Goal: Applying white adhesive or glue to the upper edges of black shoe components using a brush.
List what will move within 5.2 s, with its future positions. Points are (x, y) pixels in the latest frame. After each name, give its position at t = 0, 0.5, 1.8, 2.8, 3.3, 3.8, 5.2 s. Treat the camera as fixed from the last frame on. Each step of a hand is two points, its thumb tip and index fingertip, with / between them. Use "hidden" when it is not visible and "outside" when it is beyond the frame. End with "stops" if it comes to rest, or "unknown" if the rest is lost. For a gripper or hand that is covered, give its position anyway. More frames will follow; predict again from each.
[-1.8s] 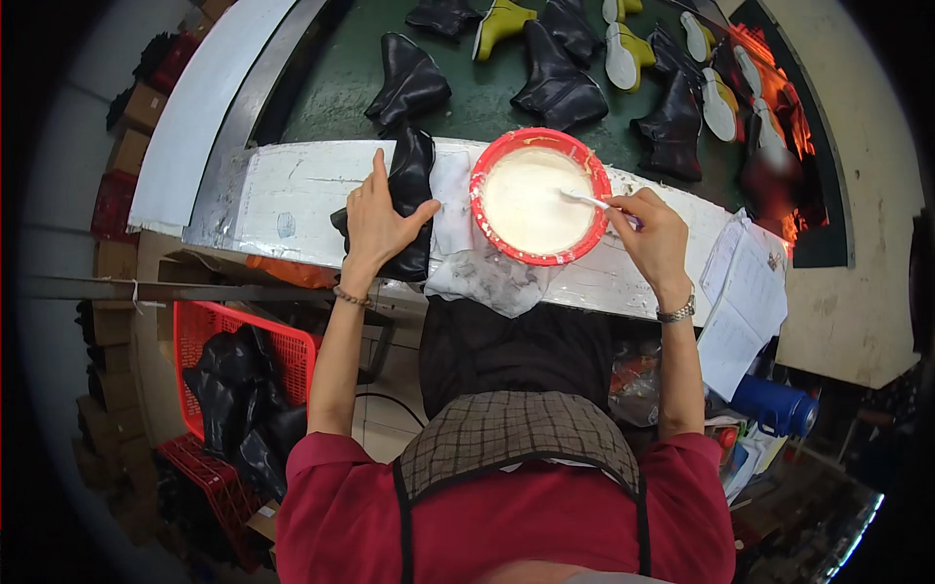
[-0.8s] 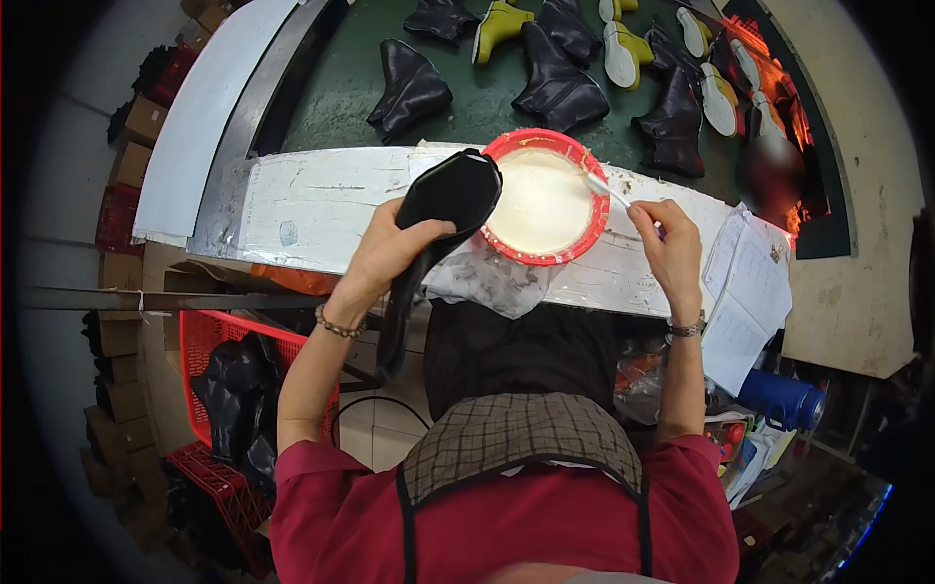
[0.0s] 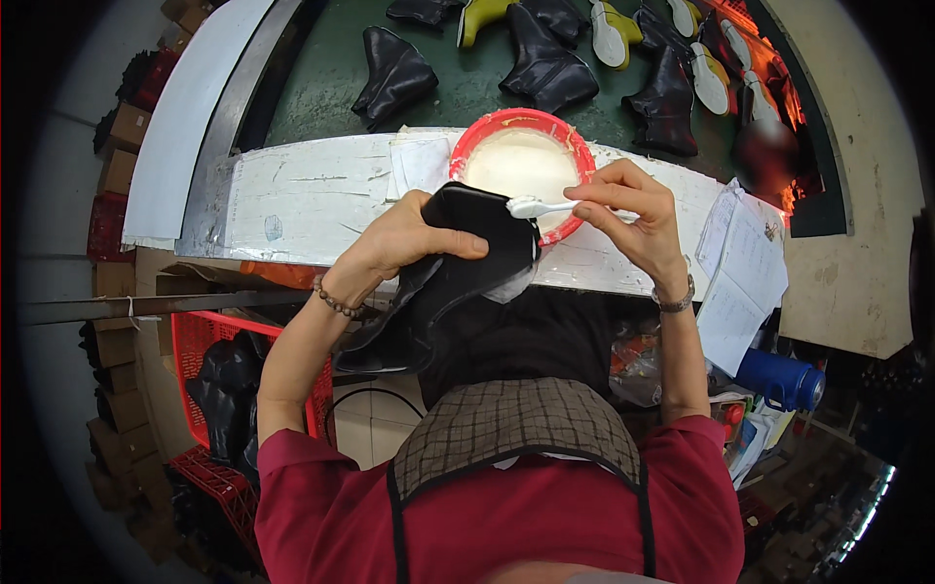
white and purple toothbrush: (562, 207) (528, 214) (564, 187) (544, 200) (560, 172) (532, 157) (624, 115)
black leather boot upper: (446, 270) (428, 234) (444, 147) (465, 134) (411, 141) (410, 210) (355, 134)
left hand: (482, 245)/(477, 224) (439, 175)/(436, 173) (395, 227)/(416, 151) (427, 207)/(437, 126) (373, 208)/(367, 147) (354, 257)/(371, 229) (344, 213)/(379, 188)
right hand: (582, 203)/(576, 184) (551, 219)/(545, 208) (578, 192)/(581, 183) (566, 211)/(567, 192) (578, 182)/(583, 178) (562, 170)/(564, 153) (625, 138)/(615, 133)

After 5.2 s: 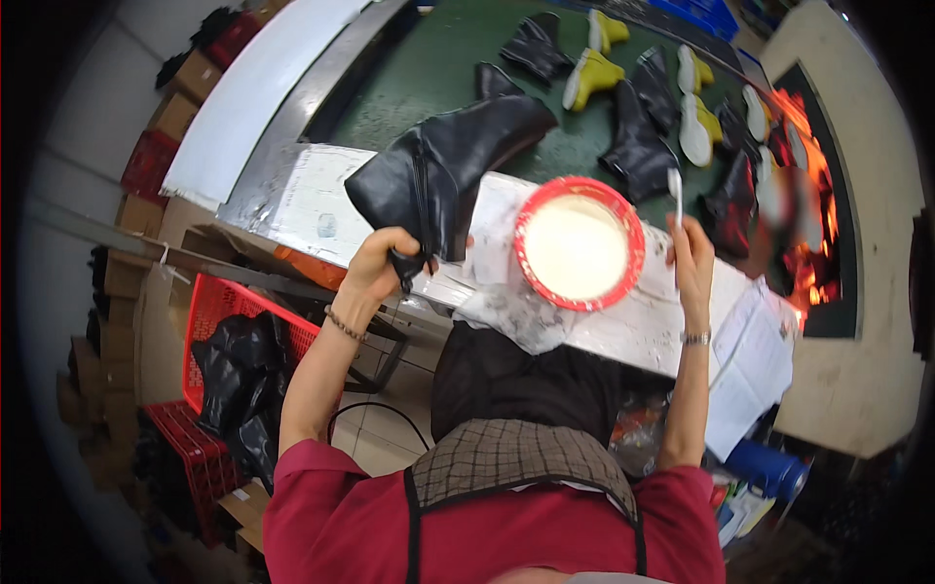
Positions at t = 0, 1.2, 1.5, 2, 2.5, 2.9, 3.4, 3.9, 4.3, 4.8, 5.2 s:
white and purple toothbrush: (678, 204) (671, 233) (677, 226) (676, 219) (671, 227) (660, 233) (606, 274) (588, 259) (575, 272) (553, 241) (611, 270)
black leather boot upper: (438, 168) (529, 108) (538, 115) stops
black leather boot upper: hidden hidden (220, 382) (228, 371) (196, 344) (422, 242) (433, 234) (484, 311) (488, 277) (477, 316) (451, 224)
left hand: (412, 241)/(448, 225) (531, 157)/(509, 104) (479, 196)/(459, 138) (230, 387)/(205, 404) (193, 380)/(181, 371) (397, 243)/(392, 222) (434, 213)/(418, 169) (500, 302)/(499, 288) (487, 238)/(485, 231) (493, 302)/(500, 280) (463, 190)/(428, 145)
right hand: (675, 226)/(666, 219) (670, 251)/(663, 245) (673, 243)/(669, 235) (673, 241)/(670, 231) (670, 247)/(663, 239) (669, 254)/(669, 241) (620, 283)/(625, 277) (617, 262)/(618, 248) (598, 281)/(601, 266) (584, 244)/(584, 229) (624, 273)/(629, 270)

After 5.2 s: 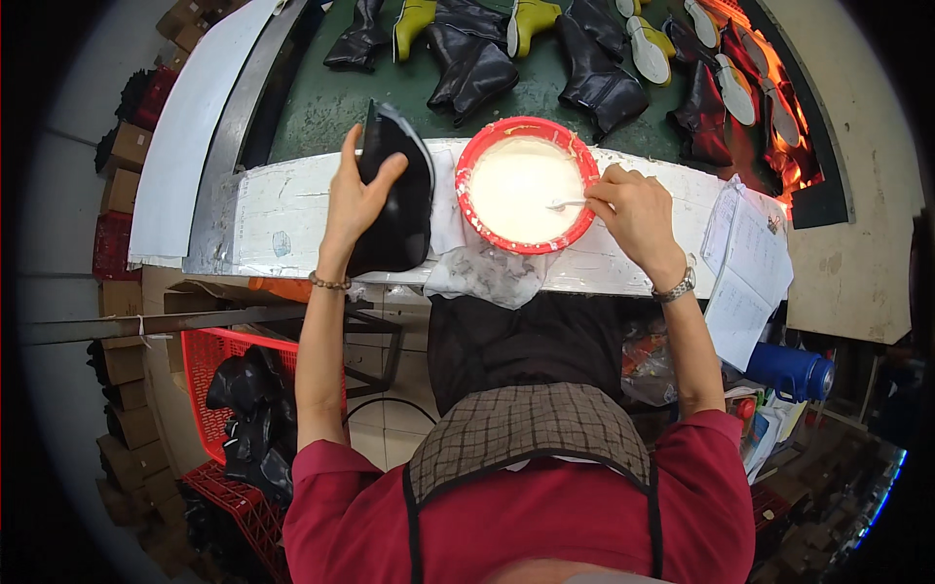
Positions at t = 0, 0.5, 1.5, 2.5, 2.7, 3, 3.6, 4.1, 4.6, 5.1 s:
white and purple toothbrush: (577, 203) (577, 199) (577, 126) (532, 237) (562, 188) (573, 180) (541, 184) (474, 192) (544, 177) (534, 115)
black leather boot upper: (394, 197) (395, 190) (489, 213) (459, 140) (413, 156) (424, 238) (439, 245) (512, 292) (454, 244) (445, 239)
left hand: (402, 160)/(359, 126) (388, 268)/(369, 185) (438, 295)/(443, 224) (426, 208)/(403, 135) (393, 231)/(363, 152) (362, 303)/(379, 241) (365, 309)/(392, 238) (417, 327)/(475, 277) (378, 310)/(420, 238) (392, 305)/(407, 248)
right hand: (592, 203)/(596, 198) (596, 210)/(600, 203) (603, 141)/(604, 129) (565, 245)/(562, 227) (585, 203)/(585, 193) (596, 184)/(594, 174) (573, 186)/(570, 171) (514, 179)/(506, 162) (570, 180)/(564, 162) (526, 167)/(538, 123)

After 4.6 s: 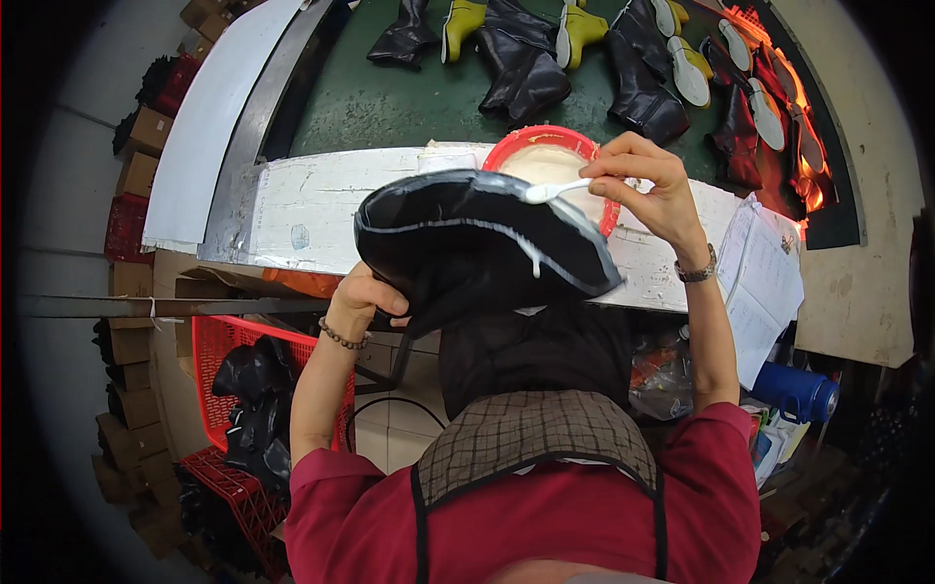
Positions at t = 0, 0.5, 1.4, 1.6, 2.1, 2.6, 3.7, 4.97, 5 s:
white and purple toothbrush: (567, 187) (560, 125) (657, 185) (662, 182) (657, 161) (656, 164) (590, 201) (575, 178) (576, 177)
black leather boot upper: (475, 248) (466, 243) (385, 36) (385, 35) (420, 79) stops
black leather boot upper: hidden hidden hidden hidden (280, 464) (286, 443) (386, 201) (450, 206) (454, 202)
left hand: (396, 311)/(441, 241) (410, 306)/(427, 250) (393, 51)/(394, 49) (393, 64)/(374, 51) (382, 186)/(359, 143) (305, 437)/(252, 424) (409, 207)/(359, 158) (421, 187)/(416, 169) (424, 186)/(418, 169)
right hand: (592, 190)/(587, 172) (551, 176)/(563, 132) (630, 202)/(636, 196) (636, 200)/(642, 194) (638, 177)/(639, 173) (646, 215)/(667, 160) (614, 215)/(618, 210) (561, 219)/(560, 187) (552, 221)/(552, 184)

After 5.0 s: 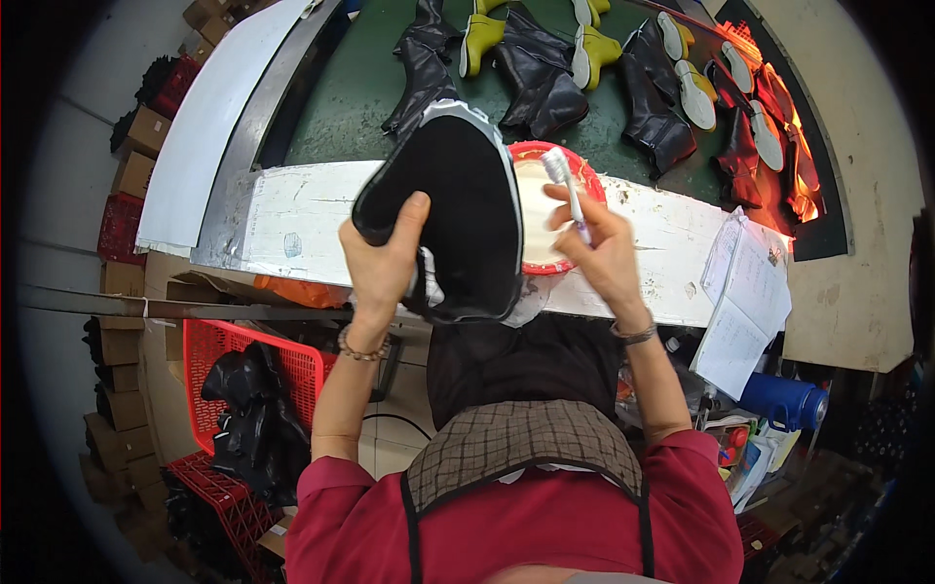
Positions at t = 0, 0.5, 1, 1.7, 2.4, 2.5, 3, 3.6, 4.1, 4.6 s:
white and purple toothbrush: (570, 193) (530, 226) (452, 237) (568, 192) (570, 186) (565, 213) (557, 222) (539, 240) (556, 191) (542, 195)
black leather boot upper: (450, 213) (402, 199) (424, 144) (461, 177) (483, 177) (480, 170) (467, 153) (454, 149) (432, 239) (462, 260)
left hand: (422, 196)/(417, 180) (361, 172)/(365, 165) (448, 250)/(370, 144) (426, 247)/(412, 175) (446, 254)/(425, 176) (450, 247)/(422, 165) (453, 228)/(403, 147) (426, 197)/(403, 142) (365, 281)/(364, 275) (390, 291)/(400, 264)
right hand: (545, 235)/(546, 199) (465, 255)/(475, 217) (450, 250)/(437, 228) (589, 212)/(592, 201) (596, 200)/(595, 180) (589, 224)/(588, 206) (580, 234)/(584, 214) (564, 253)/(561, 241) (580, 199)/(578, 181) (575, 199)/(573, 187)

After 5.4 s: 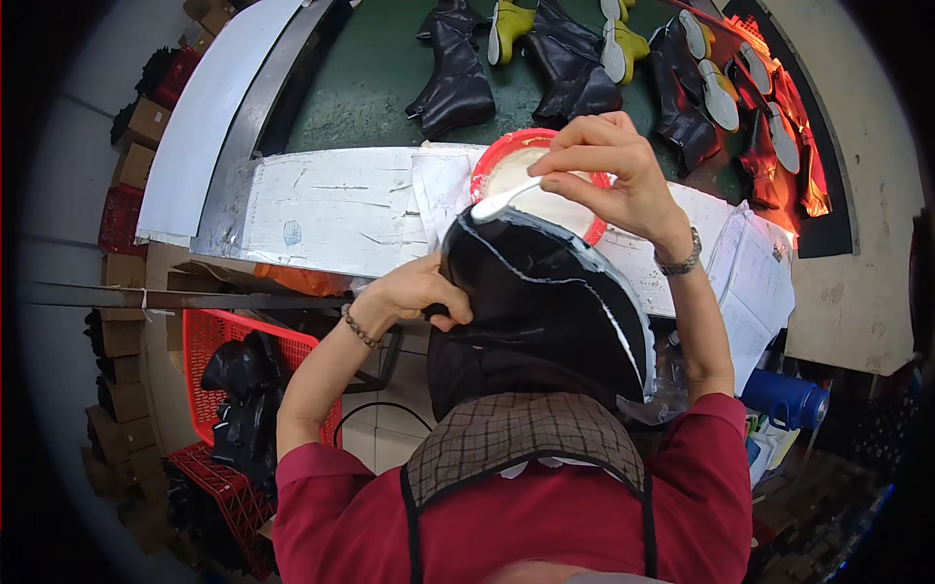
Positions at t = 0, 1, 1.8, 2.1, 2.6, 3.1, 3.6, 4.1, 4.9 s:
white and purple toothbrush: (514, 193) (642, 178) (647, 180) (641, 170) (642, 163) (641, 171) (590, 202) (577, 188) (531, 190)
black leather boot upper: (538, 307) (365, 84) (363, 97) stops
black leather boot upper: hidden hidden hidden (241, 378) (249, 377) (228, 329) (382, 210) (430, 238) (437, 257)
left hand: (454, 320)/(479, 297) (374, 111)/(359, 76) (472, 85)/(450, 52) (388, 140)/(377, 137) (226, 360)/(209, 370) (208, 349)/(186, 334) (407, 204)/(353, 163) (434, 229)/(428, 209) (443, 239)/(438, 220)
right hand: (554, 187)/(548, 172) (640, 196)/(635, 197) (639, 204)/(638, 196) (637, 188)/(636, 181) (638, 182)/(636, 176) (642, 189)/(636, 187) (613, 211)/(612, 201) (599, 207)/(597, 188) (567, 195)/(560, 180)

